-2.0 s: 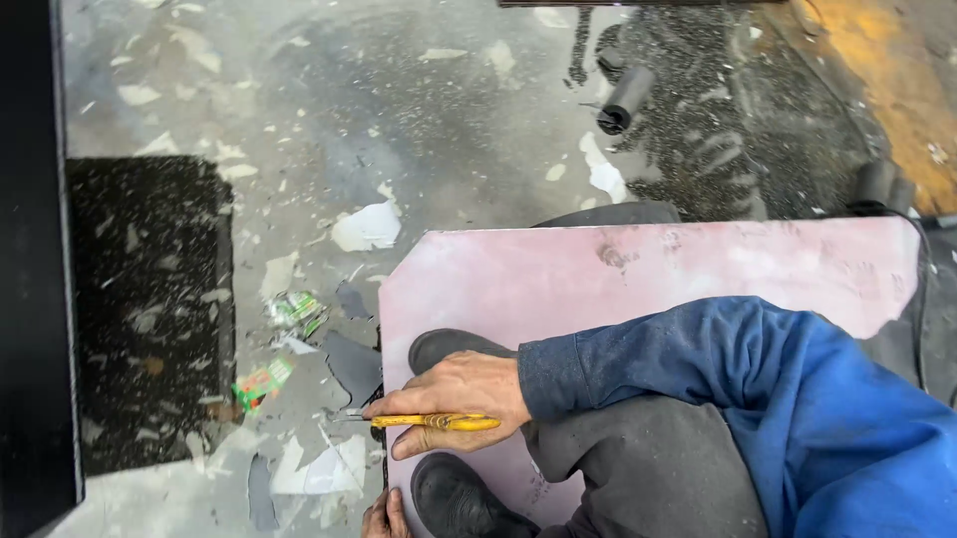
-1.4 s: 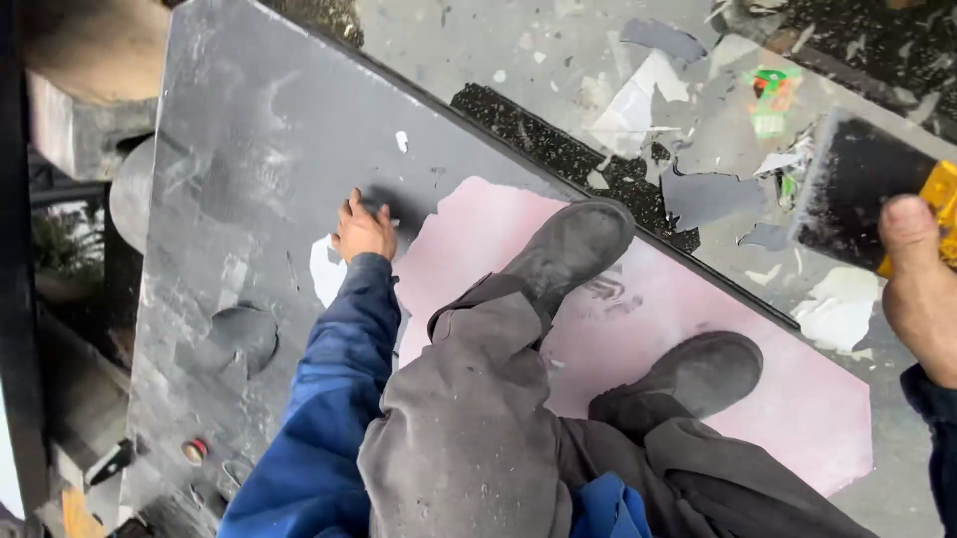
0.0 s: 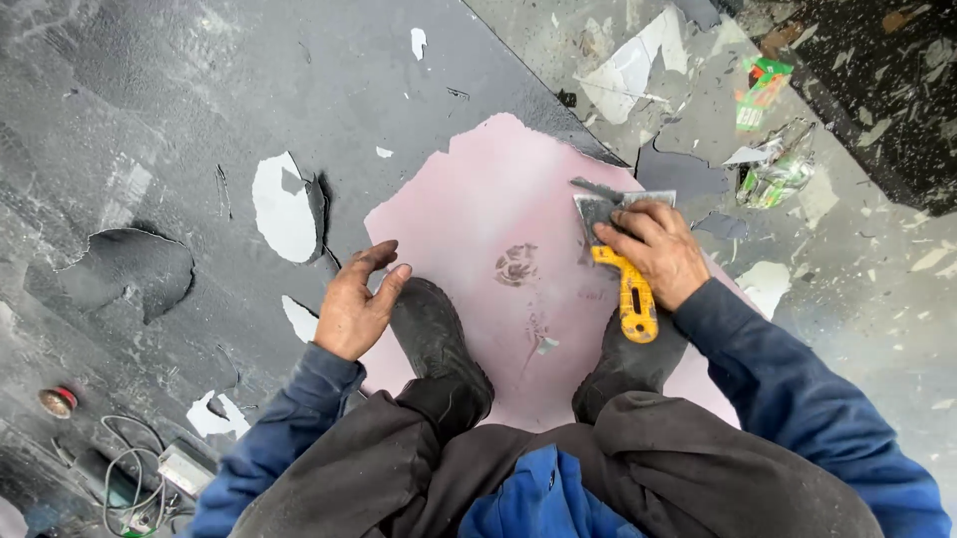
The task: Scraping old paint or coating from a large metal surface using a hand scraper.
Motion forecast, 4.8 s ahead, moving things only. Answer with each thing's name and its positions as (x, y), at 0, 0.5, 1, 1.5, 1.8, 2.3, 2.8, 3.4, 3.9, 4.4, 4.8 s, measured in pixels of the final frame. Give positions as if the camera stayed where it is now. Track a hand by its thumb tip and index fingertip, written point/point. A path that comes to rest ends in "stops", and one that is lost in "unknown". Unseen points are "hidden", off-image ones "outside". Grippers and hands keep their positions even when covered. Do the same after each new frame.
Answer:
yellow-handled scraper: (625, 257) (590, 184) (592, 170) (536, 124) (551, 153) (558, 149) (519, 143) (514, 116) (535, 120) (598, 114) (538, 101)
curled gray coating strip: hidden hidden (517, 109) (411, 0) (121, 19) stops
left hand: (414, 274)/(399, 244) (483, 209)/(456, 154) (518, 132)/(523, 105) (388, 13)/(379, 8) (305, 96)/(269, 79) (360, 143)/(313, 108) stops
right hand: (617, 237)/(596, 213) (585, 178)/(560, 159) (587, 161)/(557, 141) (541, 123)/(510, 99) (551, 149)/(529, 119) (546, 132)/(525, 98) (523, 138)/(499, 105) (513, 116)/(487, 88) (524, 106)/(504, 78) (551, 116)/(557, 112) (499, 110)/(510, 106)

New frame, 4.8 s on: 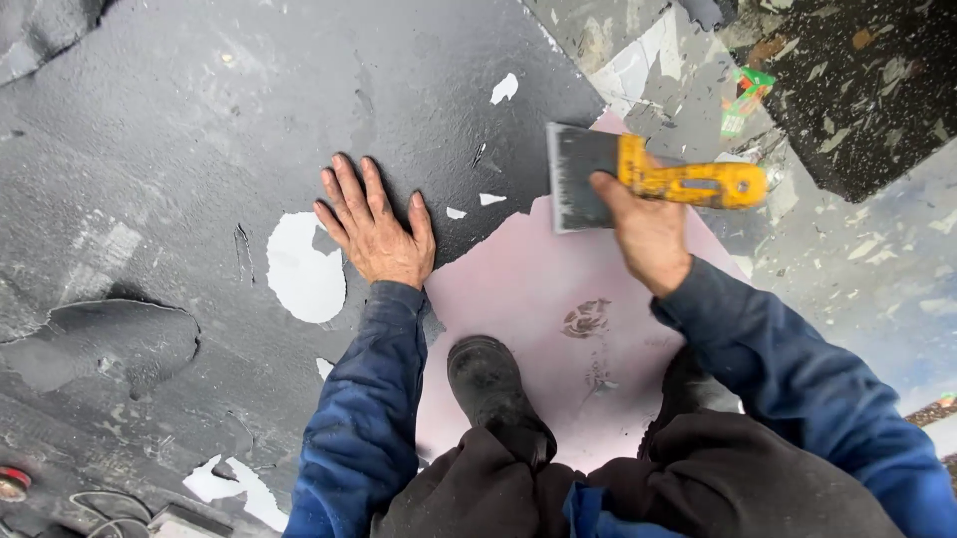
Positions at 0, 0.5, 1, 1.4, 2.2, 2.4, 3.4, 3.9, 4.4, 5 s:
yellow-handled scraper: (646, 179) (650, 243) (571, 224) (646, 238) (539, 371) (514, 359) (474, 347) (443, 364) (432, 365) (419, 367)
large gray coating sheet: hidden hidden hidden hidden hidden hidden (441, 289) (419, 299) (269, 333) (242, 535)
left hand: (416, 198)/(365, 157) (414, 199)/(361, 159) (403, 195)/(365, 157) (430, 207)/(385, 163) (281, 382)/(274, 349) (364, 449)/(357, 416) (398, 382)/(417, 366) (383, 369)/(395, 363) outside/(197, 527) (418, 386)/(453, 354)
right hand: (599, 184)/(607, 177) (607, 228)/(609, 208) (537, 227)/(531, 224) (632, 227)/(610, 207) (543, 367)/(501, 369) (508, 358)/(478, 365) (459, 340)/(447, 339) (432, 353)/(396, 366) unknown

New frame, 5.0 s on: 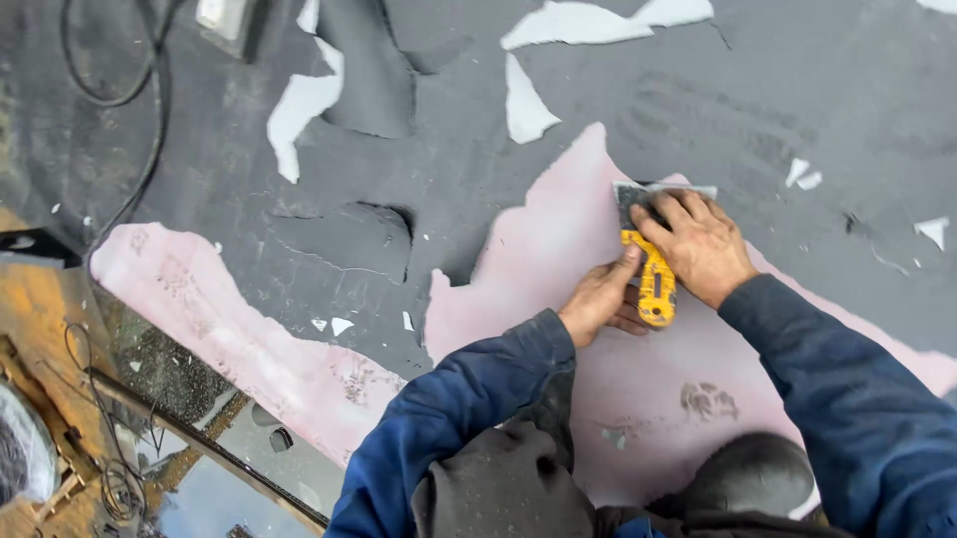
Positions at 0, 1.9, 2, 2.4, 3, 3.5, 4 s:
yellow-handled scraper: (652, 251) hidden hidden (601, 303) (551, 230) (540, 156) (674, 181)
left hand: (630, 255)/(651, 279) (527, 190)/(497, 157) (526, 197)/(492, 160) (517, 224)/(505, 189) (489, 187)/(488, 178) (441, 77)/(448, 68) unknown

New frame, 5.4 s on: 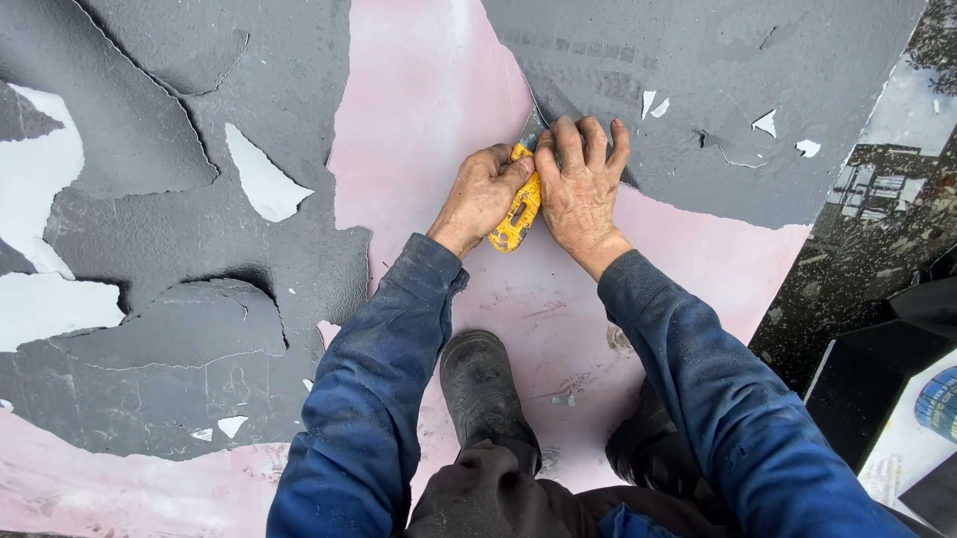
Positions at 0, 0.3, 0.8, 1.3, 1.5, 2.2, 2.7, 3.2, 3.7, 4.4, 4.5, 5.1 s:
yellow-handled scraper: (523, 187) (520, 168) (641, 88) (744, 232) (638, 276) (644, 205) (663, 204) outside (727, 296) (699, 249) (698, 244) (692, 219)
small gray-and-white coating flake: (576, 120) (567, 106) (606, 37) hidden hidden hidden hidden hidden hidden hidden hidden hidden
jagged gray-and-white coating piece: hidden hidden hidden (621, 154) (632, 164) (674, 145) (708, 159) hidden hidden hidden hidden hidden
left hand: (528, 157)/(531, 158) (526, 144)/(529, 151) (546, 41)/(553, 77) (623, 158)/(596, 157) (629, 157)/(620, 153) (667, 138)/(666, 142) (716, 129)/(716, 133) (741, 97)/(717, 113) (642, 257)/(600, 265) (703, 207)/(689, 213) (704, 202)/(692, 210) (712, 168)/(706, 173)
right hand: (542, 163)/(544, 137) (538, 152)/(544, 128) (651, 84)/(645, 72) (743, 198)/(742, 182) (643, 270)/(645, 241) (649, 196)/(663, 193) (667, 183)/(682, 171) outside (731, 288)/(726, 256) (707, 222)/(714, 207) (706, 216)/(714, 202) (704, 187)/(721, 155)

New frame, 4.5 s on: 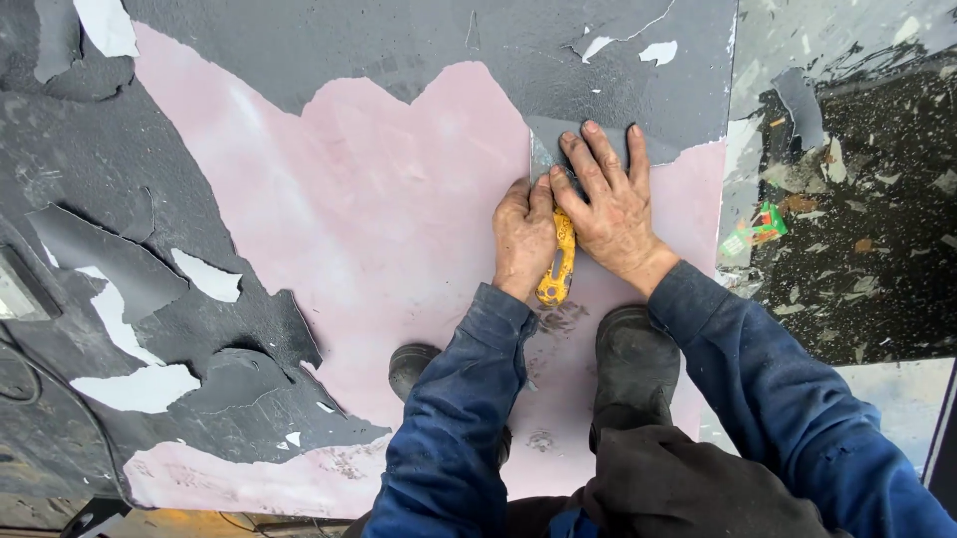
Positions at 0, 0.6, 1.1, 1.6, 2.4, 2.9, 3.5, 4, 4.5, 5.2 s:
yellow-handled scraper: (559, 224) (539, 202) (624, 83) (939, 39) (758, 247) (707, 222) (685, 196) (703, 119) (738, 172) (702, 137)
broad gray-and-white coating piece: (595, 139) (595, 121) (640, 66) (731, 54) (827, 40) stops
left hand: (543, 181)/(551, 186) (533, 144)/(545, 143) (527, 56)/(574, 96) (479, 124)/(501, 133) (614, 190)/(623, 222) (687, 196)/(689, 223) (659, 173)/(672, 199) (678, 80)/(693, 108) (632, 110)/(622, 102) (677, 63)/(670, 90)
right hand: (562, 191)/(558, 175) (548, 160)/(540, 125) (634, 105)/(634, 70) (863, 41)/(882, 30) (767, 217)/(782, 184) (725, 208)/(728, 168) (710, 174)/(709, 133) (734, 67)/(729, 35) (739, 147)/(742, 103) (722, 112)/(721, 66)

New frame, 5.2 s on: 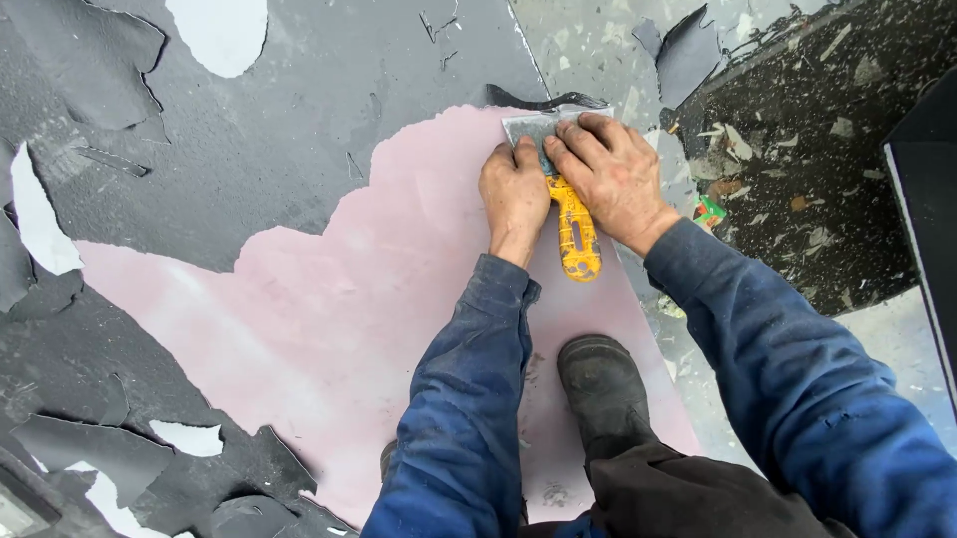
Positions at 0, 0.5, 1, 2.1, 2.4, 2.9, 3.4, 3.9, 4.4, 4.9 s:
yellow-handled scraper: (565, 194) (563, 178) (571, 147) (530, 108) (561, 105) (518, 93) (534, 98) (557, 105) (499, 8) outside
tapered gray coating piece: (546, 100) (529, 107) (517, 80) outside stops
left hand: (523, 145)/(530, 163) (512, 114)/(523, 128) (503, 96)/(522, 105) (464, 139)/(398, 92) (464, 143)/(398, 97) (463, 134)/(398, 82) stops
right hand: (568, 173)/(550, 143) (564, 146)/(564, 134) (565, 113)/(563, 103) (538, 82)/(514, 44) (553, 90)/(531, 60) (520, 61)/(499, 23) (540, 84)/(516, 53) (544, 67)/(528, 43) outside outside

